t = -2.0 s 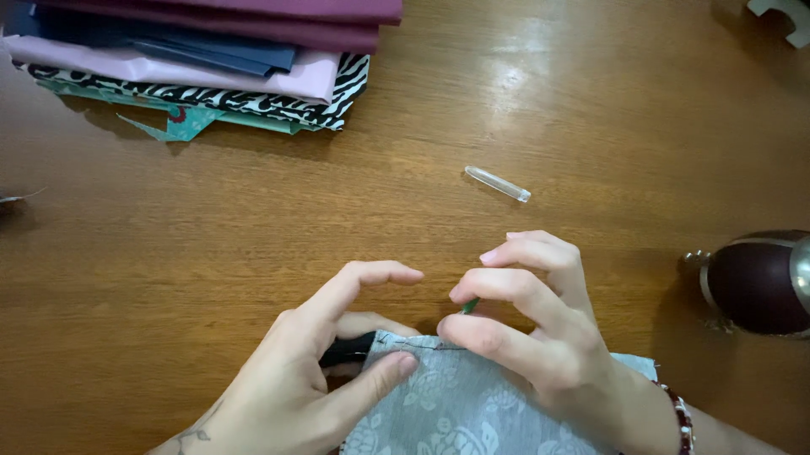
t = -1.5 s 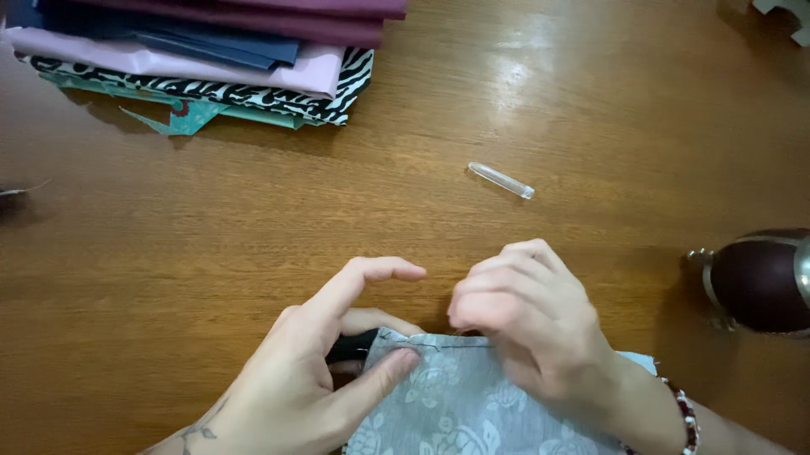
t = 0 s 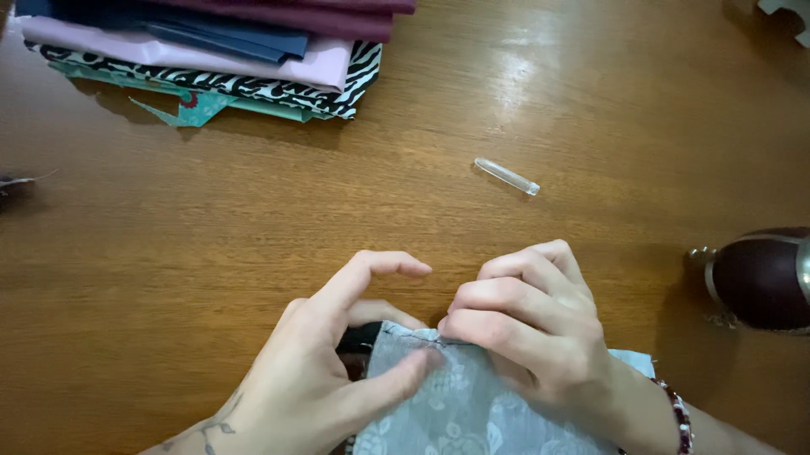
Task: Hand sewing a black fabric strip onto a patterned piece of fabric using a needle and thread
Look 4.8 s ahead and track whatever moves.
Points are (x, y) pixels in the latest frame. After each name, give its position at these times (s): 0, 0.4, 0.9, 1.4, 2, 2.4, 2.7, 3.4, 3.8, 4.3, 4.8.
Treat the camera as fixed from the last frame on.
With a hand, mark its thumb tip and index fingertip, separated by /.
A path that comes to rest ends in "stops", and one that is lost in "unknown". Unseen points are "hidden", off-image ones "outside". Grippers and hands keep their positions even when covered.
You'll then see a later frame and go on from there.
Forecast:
green-handled seam ripper: hidden hidden hidden (463, 314) (445, 346) (438, 352) (446, 335) (459, 315) (449, 353) (460, 314) (448, 360)
left hand: (435, 362)/(427, 277) (431, 365)/(428, 290) (431, 368)/(420, 290) (433, 370)/(422, 294) (426, 372)/(425, 308) (431, 365)/(418, 311) (431, 363)/(421, 306) stops
right hand: (474, 324)/(450, 329) (469, 332)/(447, 336) (466, 323)/(450, 329) (463, 332)/(445, 335) (472, 319)/(445, 344) (466, 320)/(447, 336) (478, 323)/(451, 330) (458, 324)/(448, 339) (482, 338)/(452, 340) (466, 320)/(445, 332) (478, 323)/(452, 345)

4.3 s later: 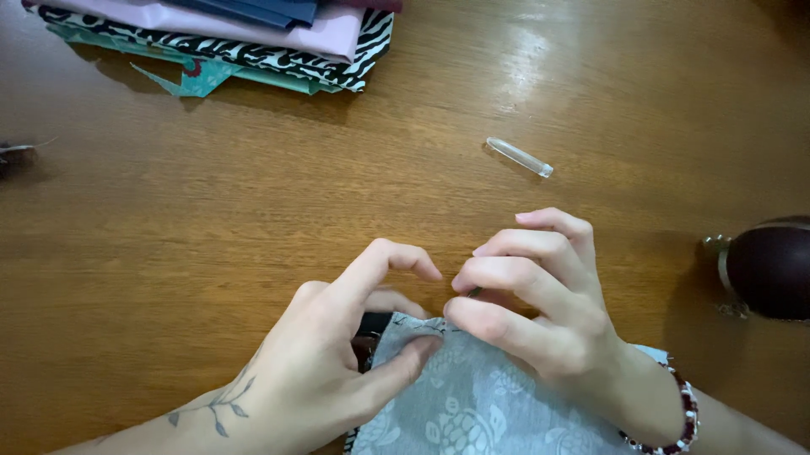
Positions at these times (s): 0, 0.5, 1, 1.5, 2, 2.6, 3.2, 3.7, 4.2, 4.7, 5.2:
grey turtle-print fabric piece with black strip: (473, 397) (473, 398) (469, 392) (468, 394) (465, 399) (464, 414) (432, 374) (430, 381) (445, 396) (442, 410) (425, 401)
green-handled seam ripper: (471, 296) (457, 342) (462, 331) (466, 321) (471, 310) (459, 307) hidden hidden hidden hidden hidden
left hand: (433, 344)/(432, 285) (429, 345)/(429, 285) (426, 346)/(431, 303) (427, 315)/(428, 310) (396, 270)/(390, 287) (391, 291)/(406, 306) outside outside (372, 320)/(361, 269) (397, 336)/(387, 302) (389, 330)/(382, 277)
right hand: (477, 302)/(454, 315) (490, 305)/(461, 328) (495, 309)/(475, 308) (493, 318)/(479, 313) (492, 303)/(480, 306) (485, 302)/(472, 298) (487, 296)/(476, 293) (478, 295)/(470, 295) (487, 296)/(469, 299) (455, 332)/(437, 320) (422, 337)/(410, 305)

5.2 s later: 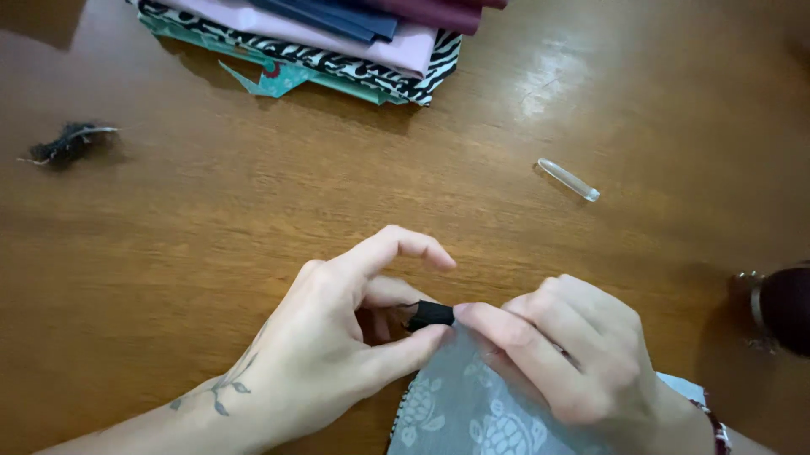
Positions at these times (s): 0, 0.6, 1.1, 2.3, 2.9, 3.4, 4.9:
grey turtle-print fabric piece with black strip: (483, 404) (499, 408) (498, 421) (482, 423) (494, 418) (506, 409) (492, 414)
green-handled seam ripper: hidden (543, 303) hidden hidden hidden hidden (488, 396)
left hand: (444, 333)/(443, 281) (448, 352)/(443, 293) (444, 323)/(458, 308) (444, 335)/(429, 317) (449, 363)/(446, 328) (456, 393)/(431, 399) (437, 389)/(408, 422)
right hand: (485, 342)/(469, 310) (518, 279)/(516, 270) (460, 377)/(497, 331) (494, 384)/(468, 368) (477, 341)/(491, 327) (589, 411)/(542, 392) (529, 372)/(486, 376)

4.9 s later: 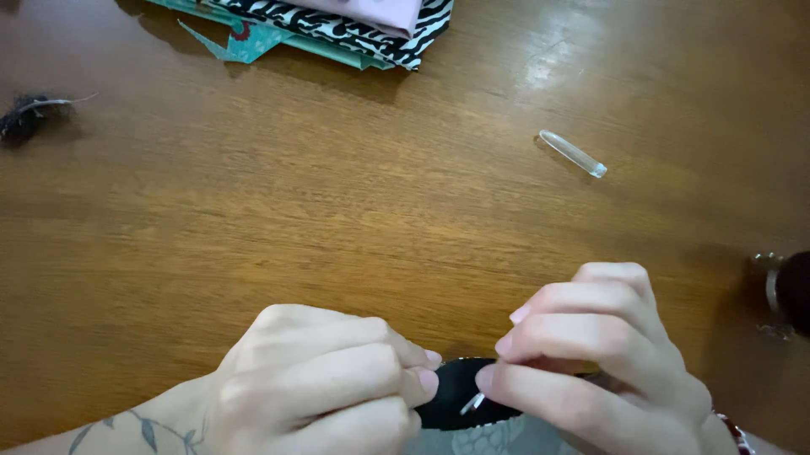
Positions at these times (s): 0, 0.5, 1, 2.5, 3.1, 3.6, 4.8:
grey turtle-print fabric piece with black strip: (478, 427) (483, 437) (487, 437) (483, 415) (473, 420) (464, 436) (419, 446)
green-handled seam ripper: (477, 401) (476, 400) (478, 398) hidden (515, 362) hidden outside
left hand: (414, 400)/(386, 431) (428, 403)/(391, 431) (426, 414)/(387, 430) (424, 380)/(401, 406) (406, 345)/(377, 368) (416, 425)/(373, 436) (398, 349)/(372, 403)
right hand: (523, 377)/(476, 377) (526, 388)/(473, 381) (543, 374)/(485, 371) (518, 405)/(480, 392) (529, 364)/(500, 343) (507, 424)/(468, 412) (443, 385)/(444, 383)

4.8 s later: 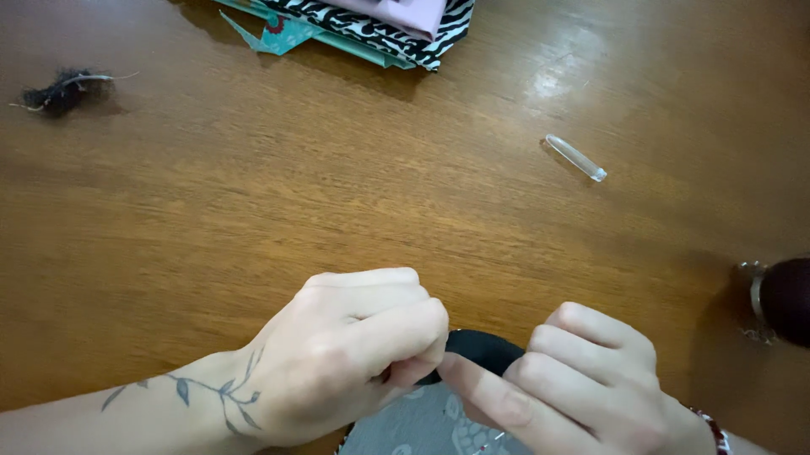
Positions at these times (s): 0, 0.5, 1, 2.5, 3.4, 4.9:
grey turtle-print fabric piece with black strip: (433, 417) (442, 424) (459, 418) (456, 416) stops
green-handled seam ripper: (499, 436) (518, 432) (540, 428) (549, 364) (538, 317) (541, 298)
left hand: (415, 329)/(392, 374) (417, 337)/(401, 385) (422, 349)/(396, 380) (424, 329)/(399, 378) (442, 290)/(452, 303) (332, 202)/(332, 193)
right hand: (455, 364)/(457, 362) (477, 385)/(484, 361) (483, 367)/(489, 346) (501, 363)/(497, 353) (477, 327)/(448, 304) (495, 290)/(467, 285)

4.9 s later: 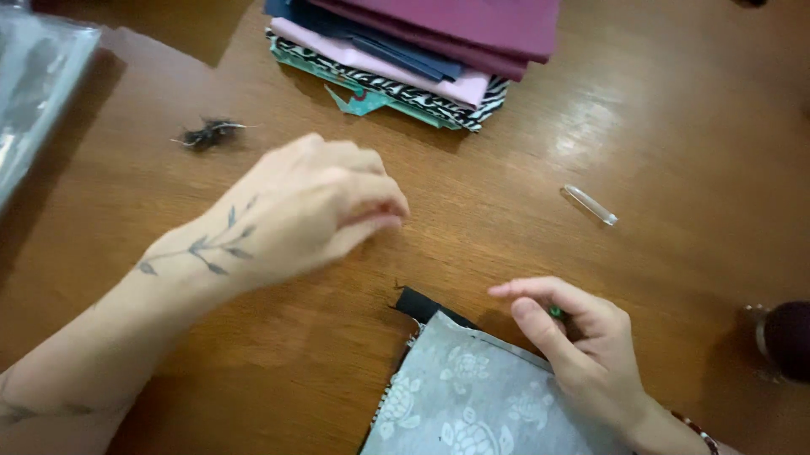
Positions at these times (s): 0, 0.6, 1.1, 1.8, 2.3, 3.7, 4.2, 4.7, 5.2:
grey turtle-print fabric piece with black strip: (471, 394) (480, 412) (471, 406) (468, 375) (453, 375) (454, 383) (463, 409) (515, 433) (513, 432)
green-handled seam ripper: (556, 313) (505, 327) (503, 391) (478, 413) (462, 427) hidden hidden hidden hidden
left hand: (397, 223)/(395, 218) (472, 336)/(458, 348) (469, 316)/(472, 346) (466, 290)/(471, 301) (464, 292)/(465, 299) (454, 311)/(451, 295) (453, 307)/(445, 295) (482, 352)/(470, 316) (480, 372)/(491, 308)
right hand: (518, 304)/(494, 300) (534, 327)/(509, 319) (494, 344)/(489, 319) (455, 407)/(457, 396) (445, 406)/(432, 388) (171, 116)/(175, 121) (186, 104)/(214, 107) (590, 310)/(543, 307) (582, 356)/(561, 340)

